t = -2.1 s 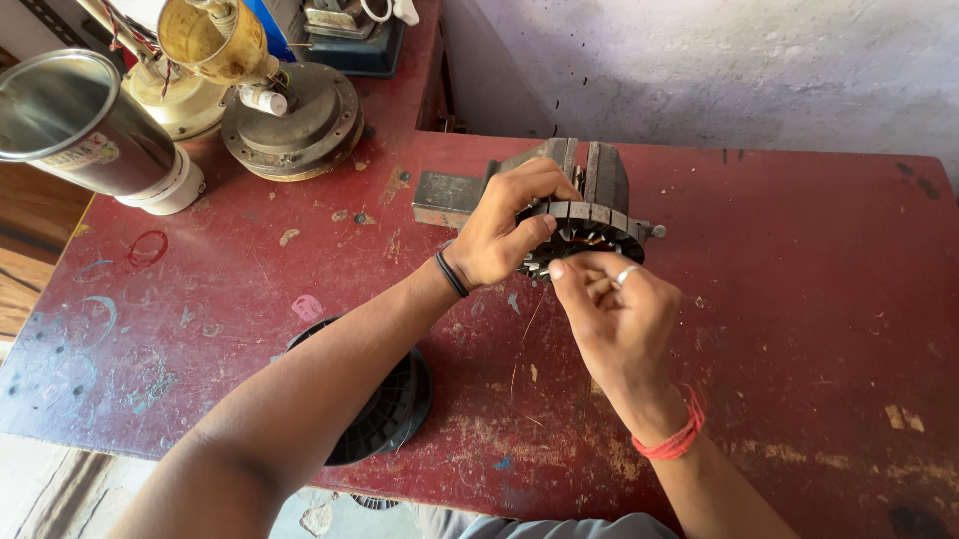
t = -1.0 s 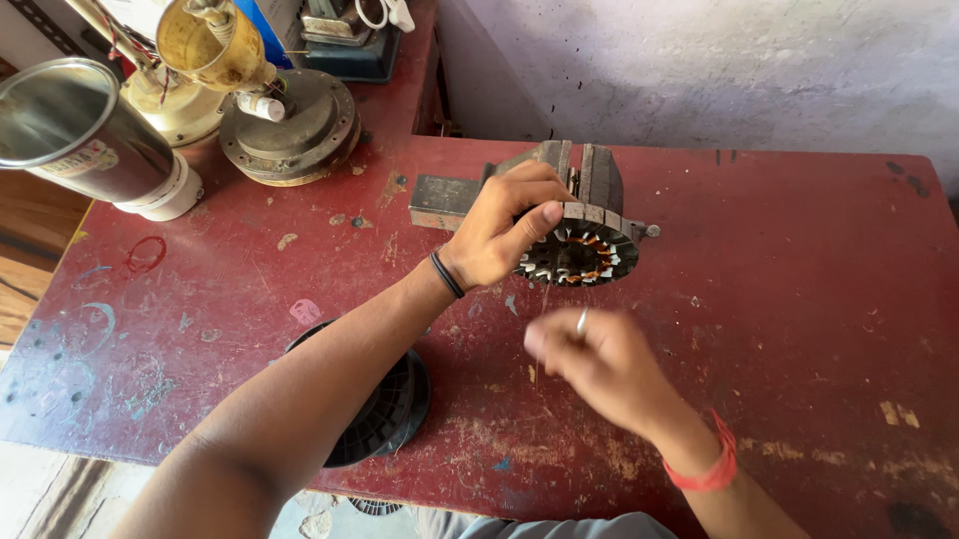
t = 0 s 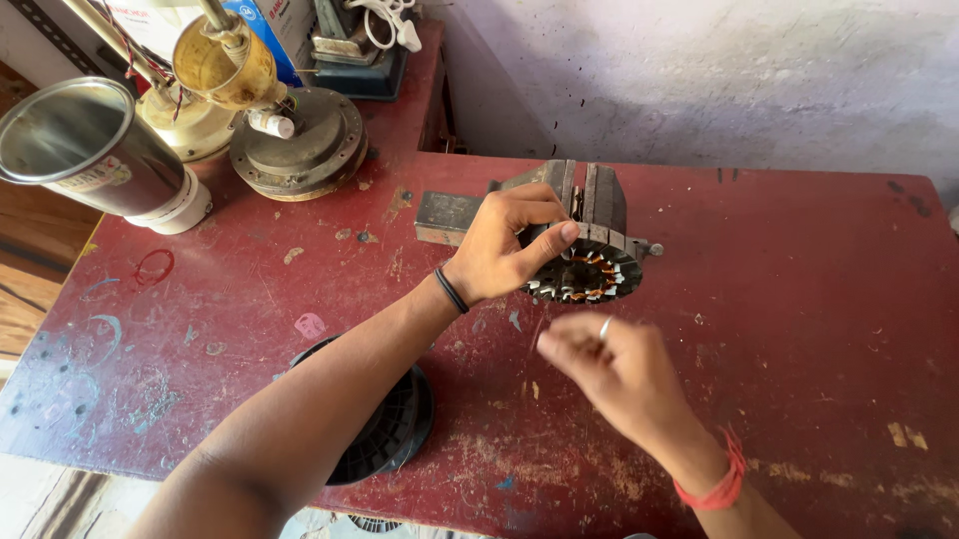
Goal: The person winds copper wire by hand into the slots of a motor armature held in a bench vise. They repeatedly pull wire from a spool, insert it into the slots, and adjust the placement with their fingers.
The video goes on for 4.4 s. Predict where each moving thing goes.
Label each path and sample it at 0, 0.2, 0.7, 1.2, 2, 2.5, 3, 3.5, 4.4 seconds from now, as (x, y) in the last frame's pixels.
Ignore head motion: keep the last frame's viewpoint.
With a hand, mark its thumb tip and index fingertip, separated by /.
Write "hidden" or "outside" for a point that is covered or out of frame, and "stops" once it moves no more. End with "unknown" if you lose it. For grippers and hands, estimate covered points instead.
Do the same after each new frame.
thin copper wire strand: (536, 329) (535, 326) (561, 322) (570, 394) (496, 417) (505, 385) (497, 368) (498, 367) hidden
left hand: (574, 229)/(561, 237) (576, 229)/(562, 235) (574, 246)/(574, 227) (556, 266)/(600, 224) (555, 250)/(546, 241) (580, 284)/(542, 282) (574, 238)/(540, 259) (567, 264)/(531, 266) (562, 282)/(531, 276)
right hand: (551, 348)/(548, 343) (552, 290)/(562, 306) (549, 371)/(548, 377) (579, 500)/(580, 499) (580, 298)/(587, 292) (616, 264)/(619, 266) (594, 259)/(599, 228) (588, 252)/(600, 219) (583, 284)/(593, 250)

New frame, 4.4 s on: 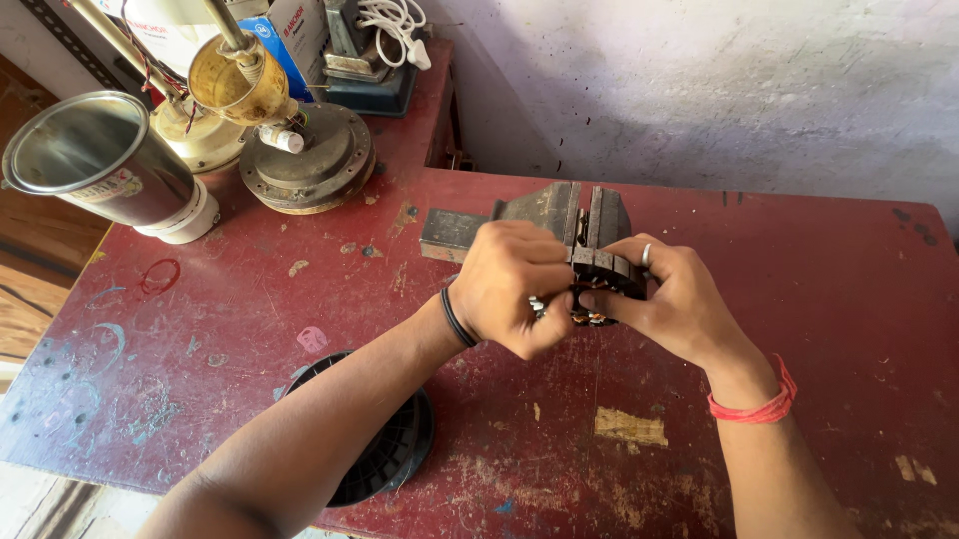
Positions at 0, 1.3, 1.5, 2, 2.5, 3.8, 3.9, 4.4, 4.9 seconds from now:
black spool of copper wire: (363, 431) (363, 431) (363, 431) (363, 431) (363, 431) (363, 431) (363, 431) (363, 431) (384, 407)
thin copper wire strand: hidden (513, 425) (518, 429) (533, 374) (538, 408) (523, 379) (524, 383) (529, 401) (553, 399)
left hand: (564, 303)/(533, 296) (584, 293)/(584, 259) (580, 295)/(589, 257) (577, 291)/(578, 262) (576, 292)/(569, 264) (570, 200)/(561, 208) (540, 183)/(533, 184) outside/(347, 358) (364, 477)/(310, 321)
right hand: (586, 303)/(596, 269) (558, 338)/(552, 339) (560, 353)/(553, 362) (506, 466)/(504, 468) (542, 328)/(530, 332) (577, 458)/(571, 416) (623, 441)/(614, 403) (547, 460)/(537, 433) (454, 483)/(464, 377)

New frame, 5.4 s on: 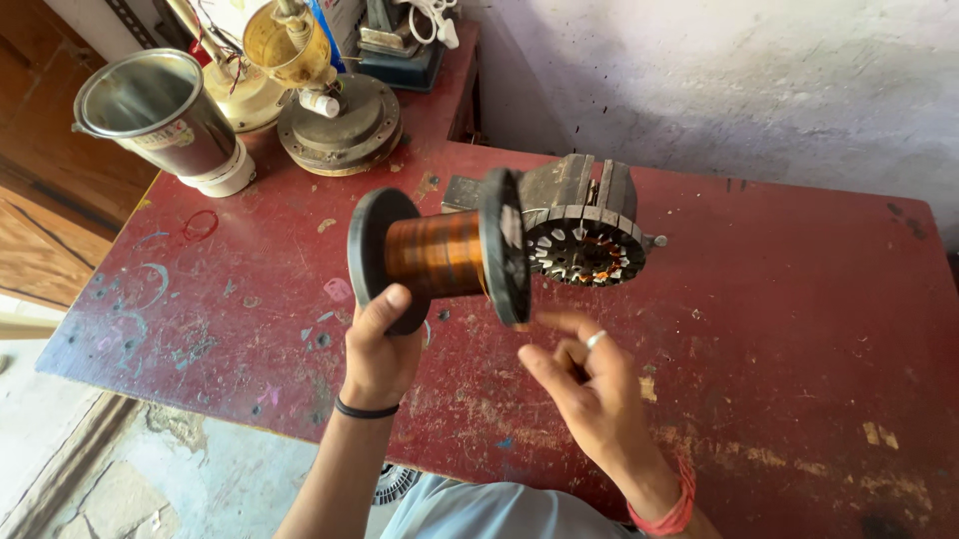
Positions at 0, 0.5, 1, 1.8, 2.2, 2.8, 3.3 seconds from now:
black spool of copper wire: (439, 255) (356, 245) (279, 288) (218, 283) (344, 346) (388, 350) (388, 350)
thin copper wire strand: (578, 328) (600, 327) (705, 347) hidden hidden hidden (594, 252)
left hand: (398, 292)/(400, 230) (331, 279)/(304, 216) (256, 335)/(228, 236) (217, 304)/(145, 264) (384, 371)/(286, 279) (548, 258)/(577, 160) (574, 237)/(596, 197)
right hand: (532, 354)/(534, 322) (713, 357)/(702, 351) (749, 330)/(770, 392) (744, 357)/(760, 399) (714, 392)/(708, 396) (574, 264)/(599, 243) (611, 268)/(607, 265)

